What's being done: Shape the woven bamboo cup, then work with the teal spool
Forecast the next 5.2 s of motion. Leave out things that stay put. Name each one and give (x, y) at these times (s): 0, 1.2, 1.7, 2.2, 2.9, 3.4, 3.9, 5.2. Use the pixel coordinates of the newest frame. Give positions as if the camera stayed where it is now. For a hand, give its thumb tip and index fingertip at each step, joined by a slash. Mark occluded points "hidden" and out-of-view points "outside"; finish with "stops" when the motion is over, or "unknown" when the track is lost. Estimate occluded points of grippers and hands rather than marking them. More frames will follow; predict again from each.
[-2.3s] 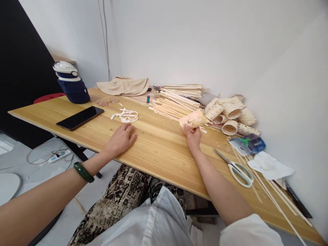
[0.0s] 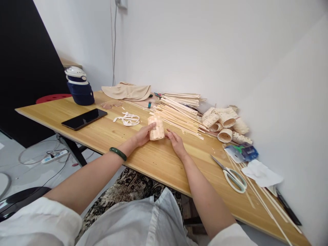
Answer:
woven bamboo cup: (156, 128) (161, 128) (163, 127) (164, 129) (164, 132) (164, 131) (164, 130) (161, 125)
left hand: (157, 123)/(161, 125) (157, 120)/(166, 126) (158, 121)/(164, 124) (161, 126)/(166, 128) (163, 128)/(167, 132) (160, 125)/(167, 130) (161, 125)/(166, 128) (163, 135)/(161, 117)
right hand: (166, 133)/(164, 129) (163, 136)/(166, 124) (163, 136)/(167, 124) (166, 135)/(169, 123) (170, 132)/(167, 128) (163, 138)/(168, 124) (163, 136)/(168, 125) (166, 133)/(169, 127)

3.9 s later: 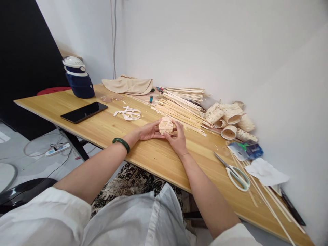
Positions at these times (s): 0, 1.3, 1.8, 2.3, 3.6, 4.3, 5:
teal spool: (151, 99) (151, 99) (151, 99) (151, 99) (152, 99) (151, 109) (132, 132)
left hand: (162, 120)/(168, 123) (165, 131)/(162, 112) (158, 115)/(158, 114) (144, 94)/(140, 93) (155, 101)/(154, 100) (148, 109)/(153, 108) (131, 131)/(136, 127)
right hand: (165, 132)/(171, 120) (168, 128)/(171, 123) (164, 132)/(170, 125) (164, 133)/(176, 122) (160, 136)/(173, 123) (170, 128)/(177, 122) (184, 126)/(184, 123)

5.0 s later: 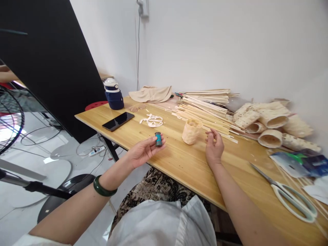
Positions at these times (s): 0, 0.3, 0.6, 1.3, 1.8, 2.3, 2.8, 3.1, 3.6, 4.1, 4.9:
teal spool: (158, 139) (161, 143) (165, 147) (166, 147) (166, 147) (172, 145) (183, 141) (181, 140) (181, 140) (177, 139) (184, 144)
left hand: (157, 139)/(162, 135) (163, 141)/(164, 138) (167, 145)/(168, 141) (170, 149)/(169, 144) (166, 149)/(166, 144) (172, 146)/(172, 142) (182, 142)/(183, 138) (181, 141)/(182, 138) (183, 140)/(181, 141) (182, 138)/(182, 138) (190, 146)/(188, 144)
right hand: (210, 133)/(209, 129) (210, 133)/(208, 129) (207, 133)/(204, 131) (204, 131)/(199, 133) (201, 134)/(196, 135) (201, 133)/(195, 136) (192, 138)/(191, 144) (187, 143)/(184, 142) (186, 143)/(187, 145) (188, 141)/(191, 146) (185, 146)/(186, 148)

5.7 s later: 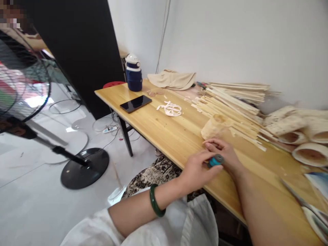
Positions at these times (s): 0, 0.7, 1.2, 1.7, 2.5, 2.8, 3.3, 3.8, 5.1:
teal spool: (216, 161) (196, 138) (197, 142) (195, 140) (196, 137) (199, 138) (202, 137) stops
left hand: (223, 167)/(224, 159) (205, 143)/(199, 138) (206, 145)/(199, 139) (204, 143)/(198, 139) (208, 142)/(198, 132) (212, 143)/(202, 136) (208, 141)/(203, 138) (207, 141)/(200, 137) (203, 137)/(198, 133)
right hand: (204, 143)/(204, 145) (211, 134)/(229, 121) (205, 134)/(219, 122) (211, 131)/(229, 119) (195, 145)/(193, 140) (194, 144)/(191, 142) (201, 142)/(194, 144) (208, 138)/(204, 143) (201, 143)/(202, 139)

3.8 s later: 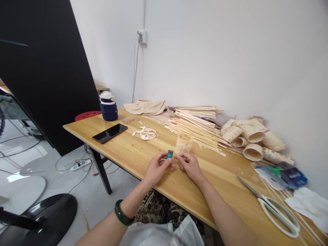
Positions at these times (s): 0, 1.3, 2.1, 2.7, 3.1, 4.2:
teal spool: (170, 155) (172, 155) (173, 154) (178, 155) (184, 152) (177, 152)
left hand: (174, 159)/(171, 156) (171, 156)/(168, 152) (170, 155)/(168, 152) (174, 159)/(172, 155) (167, 155)/(167, 153) (175, 161)/(170, 164)
right hand: (175, 156)/(175, 161) (172, 161)/(173, 157) (177, 154)/(175, 157) (183, 151)/(179, 160) (188, 148)/(183, 158) (178, 154)/(176, 158)

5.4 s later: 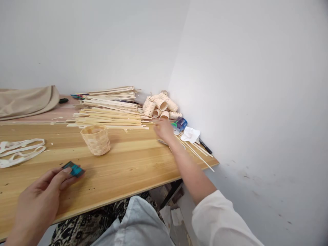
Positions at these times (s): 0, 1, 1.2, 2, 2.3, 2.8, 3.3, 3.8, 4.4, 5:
teal spool: hidden (77, 170) (78, 170) (99, 157) (98, 157) (105, 152) (101, 158) (94, 155) (93, 156) (89, 157)
blue and green plastic packet: (180, 125) (184, 115) (176, 123) (163, 126) stops
right hand: (149, 129)/(152, 126) (182, 118)/(185, 115) (171, 124)/(174, 121) (95, 153)/(95, 153) (95, 156)/(97, 154) (99, 152)/(102, 150) (96, 156)/(100, 145) (94, 159)/(95, 157) (92, 165)/(97, 161) (105, 146)/(109, 148)

